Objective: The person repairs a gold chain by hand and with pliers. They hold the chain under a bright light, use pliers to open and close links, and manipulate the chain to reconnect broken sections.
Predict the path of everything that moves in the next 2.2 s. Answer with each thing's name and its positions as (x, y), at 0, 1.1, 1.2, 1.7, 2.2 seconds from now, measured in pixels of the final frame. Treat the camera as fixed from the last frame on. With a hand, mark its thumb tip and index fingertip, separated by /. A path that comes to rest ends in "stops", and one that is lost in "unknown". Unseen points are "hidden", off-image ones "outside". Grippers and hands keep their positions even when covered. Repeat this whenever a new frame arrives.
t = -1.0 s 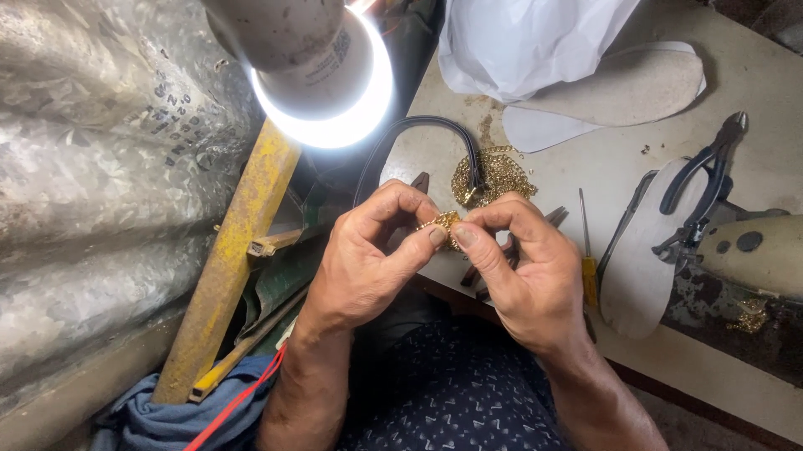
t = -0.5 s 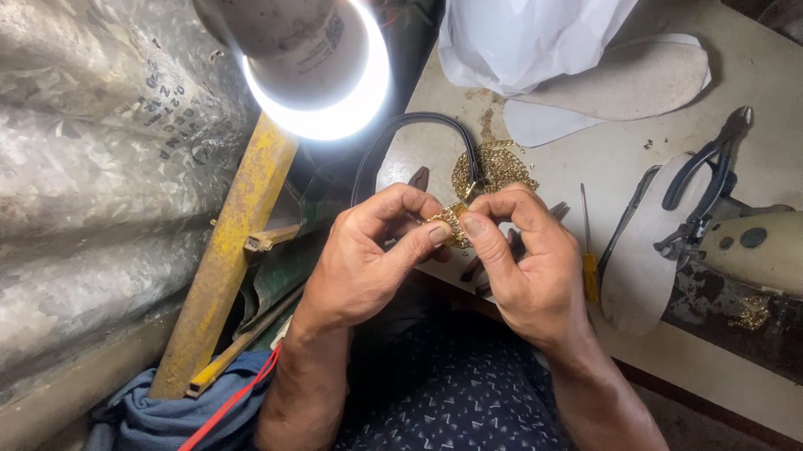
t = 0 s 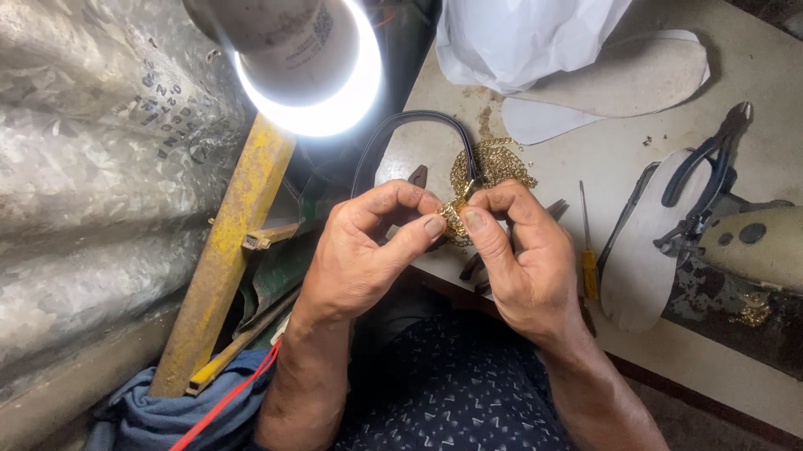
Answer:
left hand: (438, 225)/(443, 220) (442, 225)/(438, 232) (444, 227)/(440, 230) (443, 222)/(437, 228) (440, 223)/(430, 232)
right hand: (478, 203)/(466, 218) (463, 226)/(469, 235) (467, 226)/(469, 229) (472, 223)/(473, 225) (463, 234)/(466, 227)

